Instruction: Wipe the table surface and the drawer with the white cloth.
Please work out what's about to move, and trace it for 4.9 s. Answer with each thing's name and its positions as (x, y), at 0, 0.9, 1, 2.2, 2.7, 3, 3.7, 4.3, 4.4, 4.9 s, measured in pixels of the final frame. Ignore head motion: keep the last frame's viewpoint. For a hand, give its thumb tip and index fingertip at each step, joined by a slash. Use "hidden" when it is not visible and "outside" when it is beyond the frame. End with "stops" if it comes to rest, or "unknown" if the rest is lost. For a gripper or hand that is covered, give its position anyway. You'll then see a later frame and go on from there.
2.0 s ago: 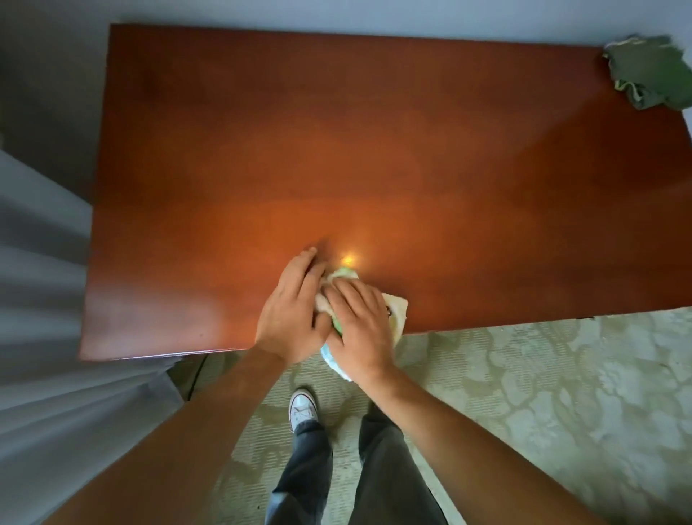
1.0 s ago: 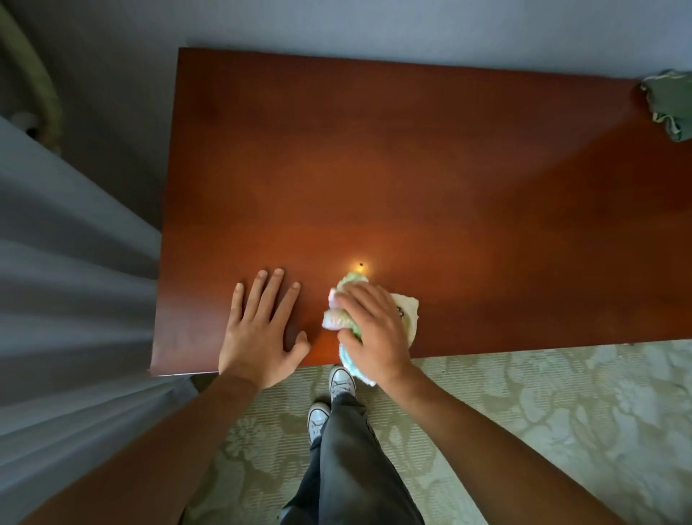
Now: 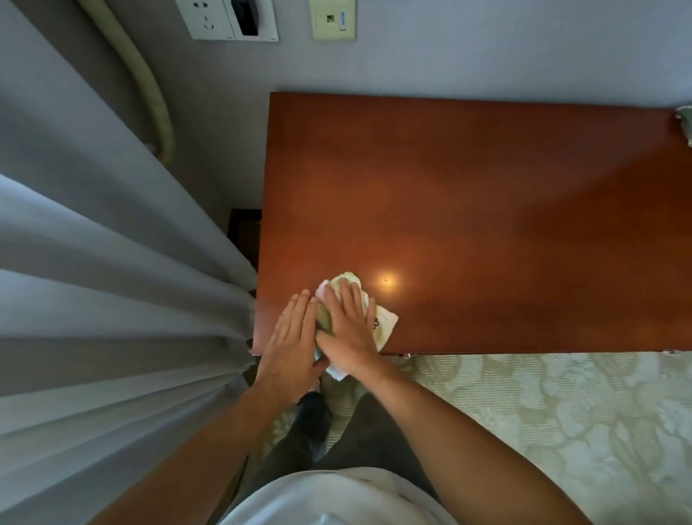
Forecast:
white cloth with pastel pattern: (350, 319) (346, 309) (315, 312) (292, 237) (297, 234) (297, 234) (314, 207) (280, 189) (302, 202) (321, 210)
left hand: (333, 355)/(311, 299) (370, 323)/(363, 291) (340, 322)/(330, 291) (312, 238)/(296, 213) (320, 237)/(308, 213) (322, 237)/(314, 211) (331, 216)/(329, 190) (301, 186)/(282, 167) (325, 207)/(314, 183) (340, 214)/(333, 189)
right hand: (318, 329)/(322, 285) (405, 304)/(409, 279) (404, 303)/(409, 278) (369, 287)/(386, 258) (368, 288)/(384, 259) (365, 247)/(381, 219) (375, 243)/(384, 222) (375, 244)/(384, 222) (373, 245)/(382, 223) (366, 202)/(379, 179)

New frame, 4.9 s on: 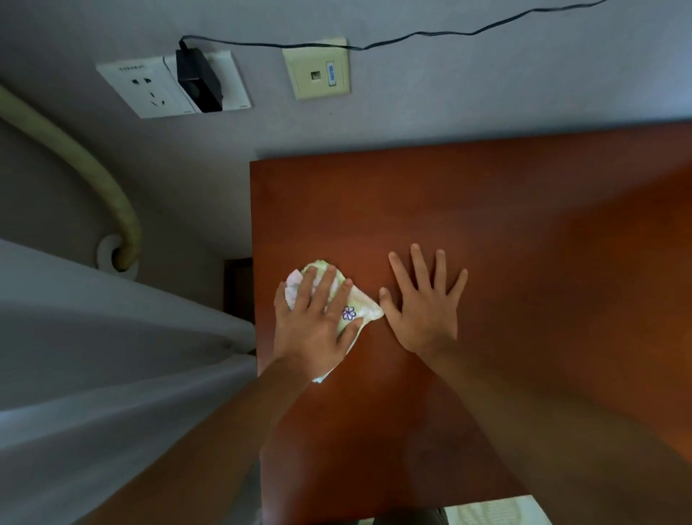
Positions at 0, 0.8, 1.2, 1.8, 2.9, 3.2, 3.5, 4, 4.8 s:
white cloth with pastel pattern: (328, 312) (325, 279) (312, 250) (324, 260) (301, 242) (294, 183) (347, 208) (378, 212) (368, 188)
left hand: (353, 316)/(339, 281) (352, 287)/(340, 251) (332, 255)/(324, 226) (347, 266)/(346, 239) (316, 254)/(325, 229) (320, 172)/(300, 157) (371, 216)/(367, 190) (403, 214)/(393, 188) (334, 239)/(314, 208)
right hand: (383, 292)/(395, 258) (390, 288)/(396, 255) (389, 287)/(397, 253) (372, 239)/(382, 203) (374, 238)/(382, 206) (373, 239)/(381, 207) (407, 190)/(417, 162) (415, 193)/(420, 167) (339, 215)/(333, 180)

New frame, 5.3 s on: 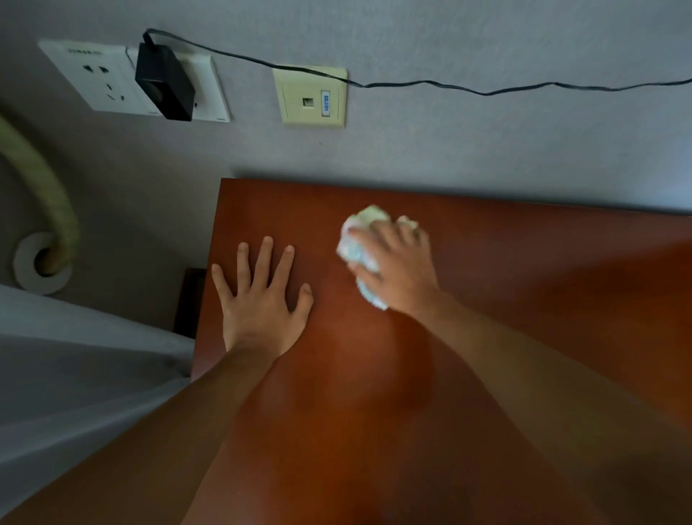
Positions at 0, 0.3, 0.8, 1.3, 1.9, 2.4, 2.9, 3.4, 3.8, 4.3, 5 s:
white cloth with pastel pattern: (374, 250) (352, 282) (379, 315) (411, 348) (388, 423) (392, 485) (490, 475) (568, 419) (495, 377) (505, 296) (440, 267)
left hand: (306, 283)/(285, 244) (306, 284)/(291, 247) (306, 285)/(295, 256) (309, 286)/(299, 261) (347, 404)/(318, 349) (342, 403)/(319, 352) (338, 406)/(332, 371) (443, 413)/(434, 364) (429, 414)/(422, 366) (432, 412)/(423, 366) (450, 342)/(430, 297)
right hand: (353, 261)/(357, 228) (330, 293)/(337, 257) (363, 321)/(367, 289) (390, 347)/(408, 317) (369, 435)/(374, 394) (382, 503)/(374, 460) (467, 476)/(483, 434) (538, 417)/(567, 391) (483, 389)/(480, 354) (487, 309)/(491, 277) (429, 286)/(417, 256)

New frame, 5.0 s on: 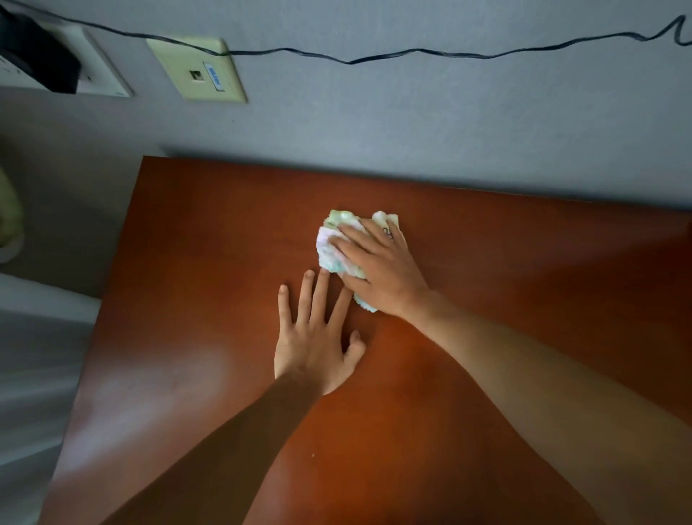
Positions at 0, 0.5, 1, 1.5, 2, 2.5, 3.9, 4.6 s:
white cloth with pastel pattern: (357, 252) (353, 208) (449, 213) (452, 240) (440, 327) (420, 424) (532, 410) (535, 330)
left hand: (356, 328)/(344, 282) (352, 330)/(343, 284) (399, 324)/(371, 278) (394, 322)/(383, 284) (397, 320)/(394, 287) (395, 323)/(396, 289) (438, 412)/(411, 362) (483, 382)/(467, 334)
right hand: (343, 271)/(334, 239) (344, 224)/(343, 195) (423, 219)/(435, 191) (427, 251)/(436, 219) (419, 340)/(429, 304) (412, 452)/(405, 410) (503, 427)/(512, 381) (538, 355)/(514, 318)

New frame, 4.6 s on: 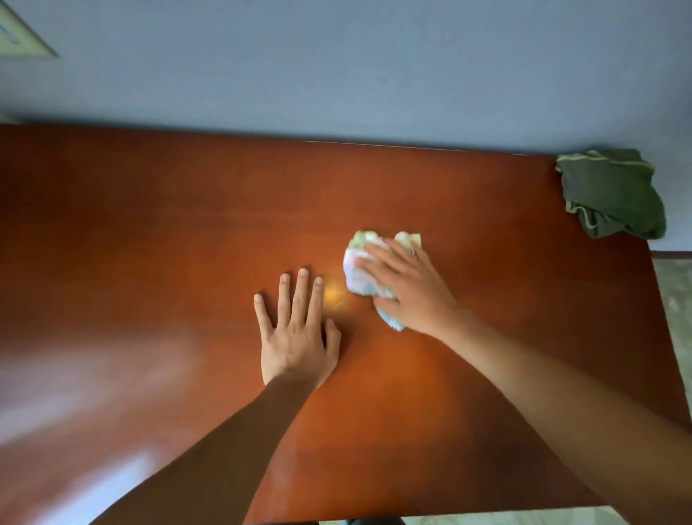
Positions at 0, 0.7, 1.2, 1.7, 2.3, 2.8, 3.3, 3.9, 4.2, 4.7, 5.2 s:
white cloth with pastel pattern: (379, 272) (339, 187) (320, 168) (395, 185) (391, 233) (366, 208) (393, 284) (388, 371) (453, 343) (503, 394) (508, 228)
left hand: (326, 322)/(314, 280) (322, 321)/(304, 278) (322, 320)/(306, 279) (318, 323)/(305, 280) (318, 322)/(305, 279) (318, 322)/(304, 279) (318, 321)/(305, 279) (319, 319)/(307, 278) (318, 319)/(306, 277) (323, 318)/(307, 278) (377, 366)/(354, 321)
right hand: (381, 295)/(362, 262) (340, 216)/(320, 199) (324, 203)/(298, 178) (383, 217)/(372, 187) (397, 264)/(371, 233) (342, 228)/(339, 209) (373, 306)/(367, 280) (399, 374)/(381, 356) (428, 350)/(441, 320) (474, 397)/(480, 371) (486, 223)/(490, 207)

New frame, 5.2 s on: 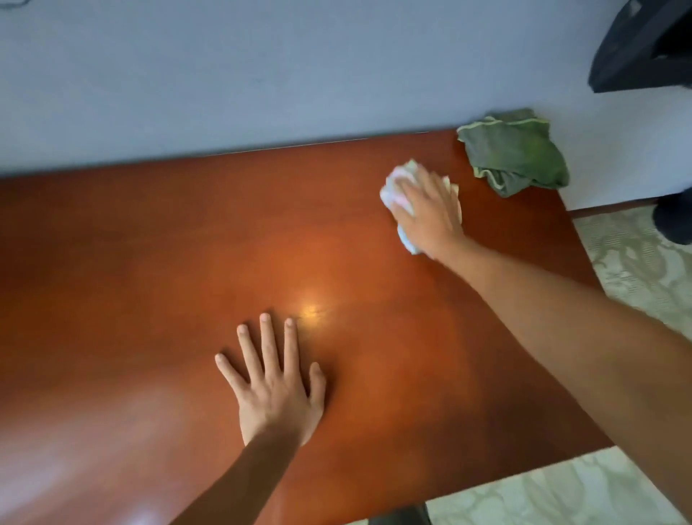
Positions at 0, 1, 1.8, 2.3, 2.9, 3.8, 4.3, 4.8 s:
white cloth with pastel pattern: (416, 202) (343, 451) (397, 488) (526, 410) (581, 445) (443, 473) (402, 483) (415, 465)
left hand: (308, 365)/(280, 324) (273, 486)/(260, 429) (272, 507)/(256, 446) (467, 498)/(451, 422) (471, 524)/(450, 425) (425, 515)/(427, 465) (415, 507)/(405, 447) (413, 511)/(404, 454)
right hand: (393, 202)/(397, 187) (317, 474)/(322, 432) (384, 502)/(371, 479) (510, 412)/(524, 382) (573, 443)/(627, 445) (438, 469)/(446, 472) (402, 483)/(383, 480) (407, 461)/(423, 472)

